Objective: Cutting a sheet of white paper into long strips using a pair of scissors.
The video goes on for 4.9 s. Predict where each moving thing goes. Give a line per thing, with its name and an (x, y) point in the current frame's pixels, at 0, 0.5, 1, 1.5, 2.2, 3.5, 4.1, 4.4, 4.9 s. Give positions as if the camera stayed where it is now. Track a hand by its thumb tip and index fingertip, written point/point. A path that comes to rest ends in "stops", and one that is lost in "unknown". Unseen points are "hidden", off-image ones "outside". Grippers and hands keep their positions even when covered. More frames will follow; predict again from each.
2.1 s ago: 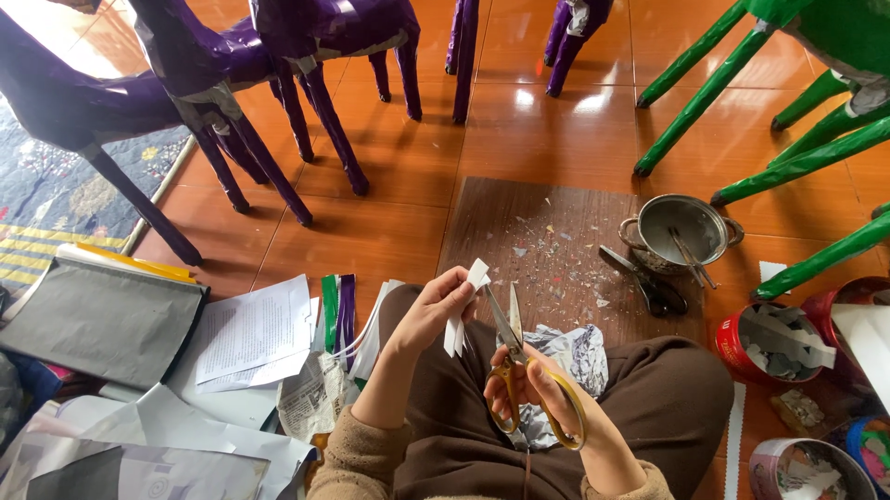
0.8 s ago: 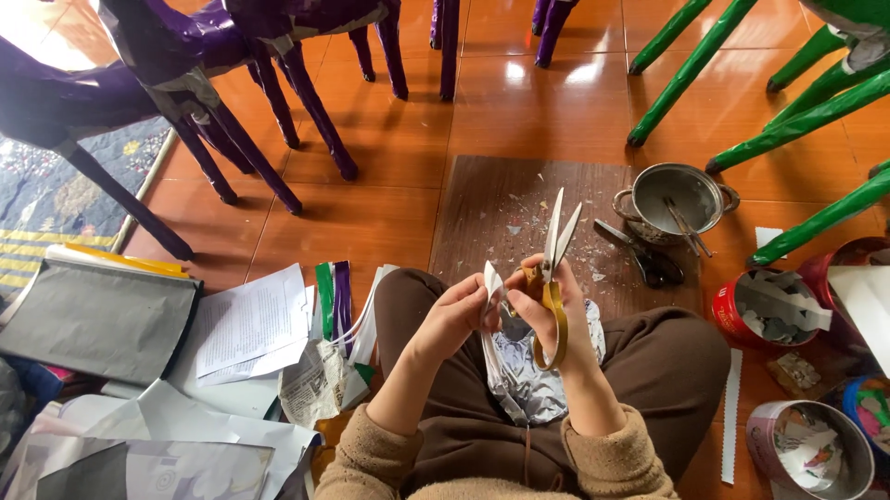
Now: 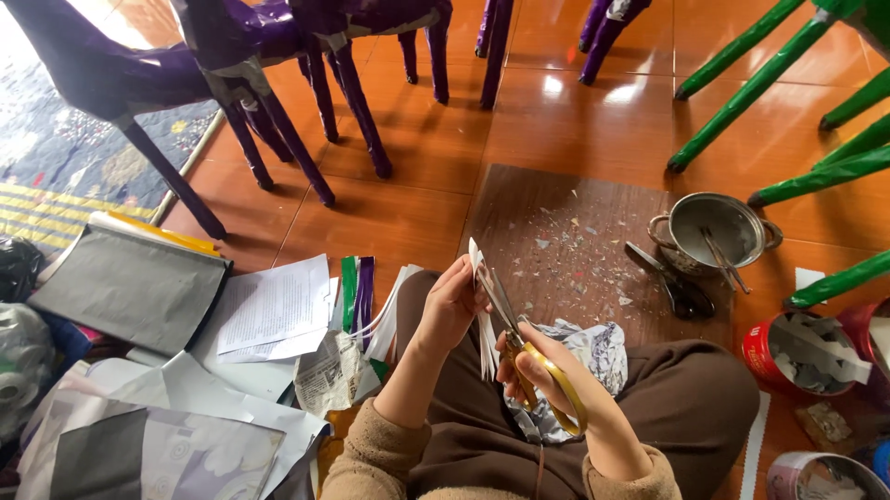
gold-handled scissors: (517, 343) (518, 343) (517, 342) (516, 340) (518, 336) (524, 327) (521, 335) (538, 322) (574, 305)
white paper strips: (483, 299) (483, 299) (477, 297) (478, 297) (484, 299) (470, 297) (479, 302) (486, 298) (530, 308)
left hand: (472, 265)/(475, 282) (470, 266)/(477, 281) (468, 265)/(470, 279) (468, 266)/(468, 279) (487, 290)/(503, 277) (477, 283)/(486, 290) (489, 292)/(497, 299) (491, 288)/(502, 292) (524, 312)/(539, 287)
right hand: (519, 357)/(499, 355) (520, 356)/(499, 355) (518, 354)/(498, 350) (516, 353)/(496, 350) (526, 342)/(497, 345) (543, 345)/(499, 334) (534, 345)/(495, 347) (542, 338)/(511, 329) (529, 319)/(553, 289)

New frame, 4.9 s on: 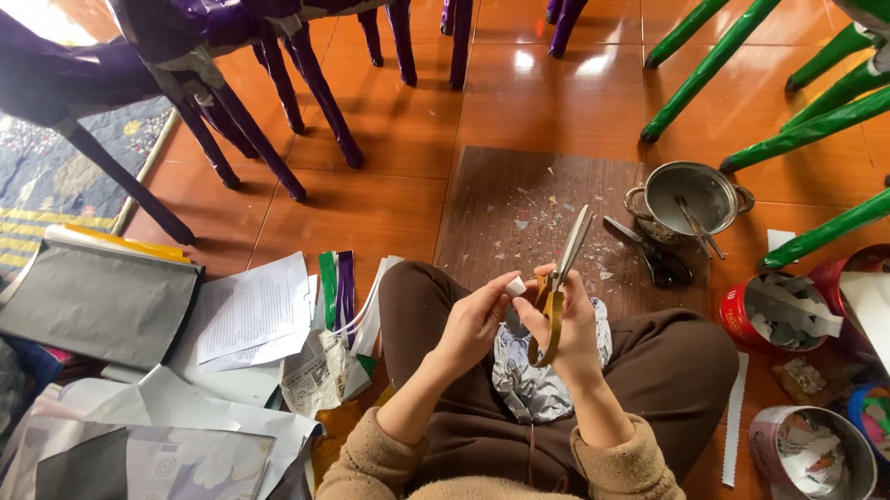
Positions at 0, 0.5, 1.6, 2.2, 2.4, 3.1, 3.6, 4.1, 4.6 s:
gold-handled scissors: (555, 285) (592, 279) (486, 325) (489, 324) (489, 329) (496, 335) (501, 329) stops
white paper strips: (512, 292) (519, 313) (431, 238) (434, 222) (442, 249) (456, 274) (476, 297) (493, 310) (495, 309)
left hand: (505, 295)/(519, 269) (501, 340)/(502, 345) (433, 237)/(451, 233) (440, 239)/(463, 243) (429, 230)/(453, 234) (429, 228)/(453, 231) (454, 233)/(465, 228) (482, 256)/(479, 256) (494, 267)/(489, 270)
right hand: (511, 303)/(533, 271) (550, 287)/(578, 260) (472, 348)/(471, 314) (473, 337)/(476, 319) (473, 347)/(478, 330) (473, 340)/(477, 327) (482, 332)/(482, 315) (489, 324)/(491, 310) (486, 321)/(489, 306)

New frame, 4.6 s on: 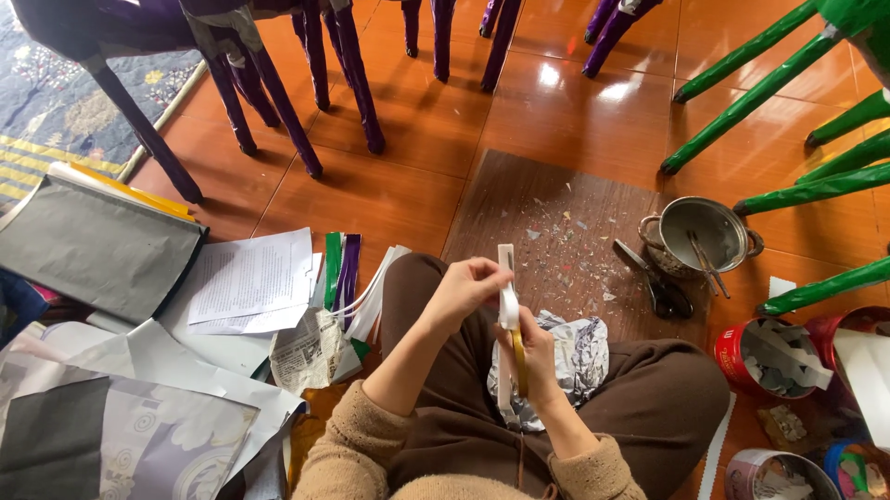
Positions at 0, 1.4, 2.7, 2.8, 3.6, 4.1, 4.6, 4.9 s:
gold-handled scissors: (516, 337) (493, 332) (498, 339) (501, 337) (501, 330) (509, 331) (513, 337) (514, 339)
white paper strips: (508, 317) (455, 244) (464, 235) (476, 240) (490, 292) (495, 299) (506, 316) (500, 304)
left hand: (513, 275)/(507, 278) (455, 233)/(470, 241) (452, 221)/(467, 240) (464, 228)/(481, 248) (469, 231)/(483, 251) (479, 246)/(474, 247) (491, 269)/(490, 270) (490, 274)/(485, 272)
right hand: (496, 328)/(501, 313) (478, 349)/(479, 322) (476, 349)/(487, 327) (476, 342)/(489, 321) (477, 336)/(486, 319) (484, 337)/(494, 325) (488, 332)/(497, 323) (494, 342)/(502, 326)

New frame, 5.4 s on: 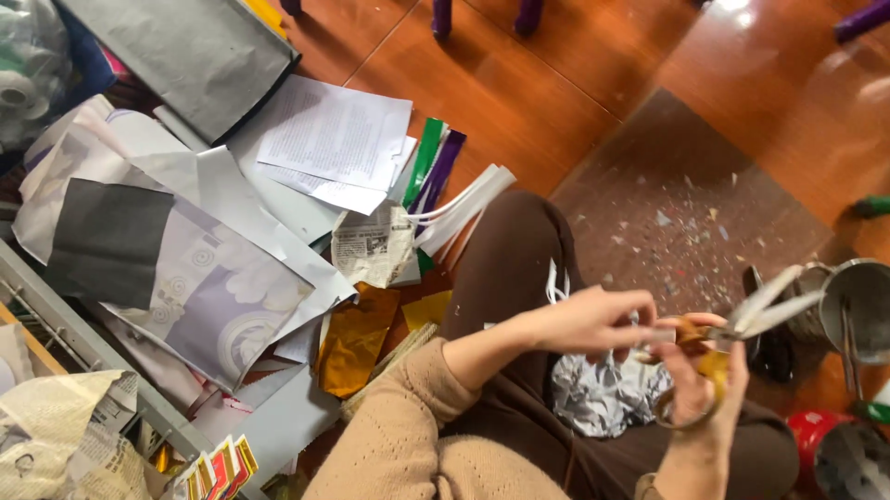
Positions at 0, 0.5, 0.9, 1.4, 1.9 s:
gold-handled scissors: (720, 339) (629, 275) (617, 292) (616, 291) (609, 293)
white paper strips: (633, 337) (488, 178) (473, 197) (488, 170) (488, 170)
green and purple paper strips: (430, 171) (430, 171) (430, 171) (426, 159) (441, 148)
left hand: (654, 340)/(650, 337) (481, 187)/(475, 194) (485, 220)/(465, 187) (453, 164)/(448, 134) (448, 166)/(455, 137)
right hand: (662, 341)/(689, 318) (595, 275)/(607, 263) (593, 290)/(605, 278) stops

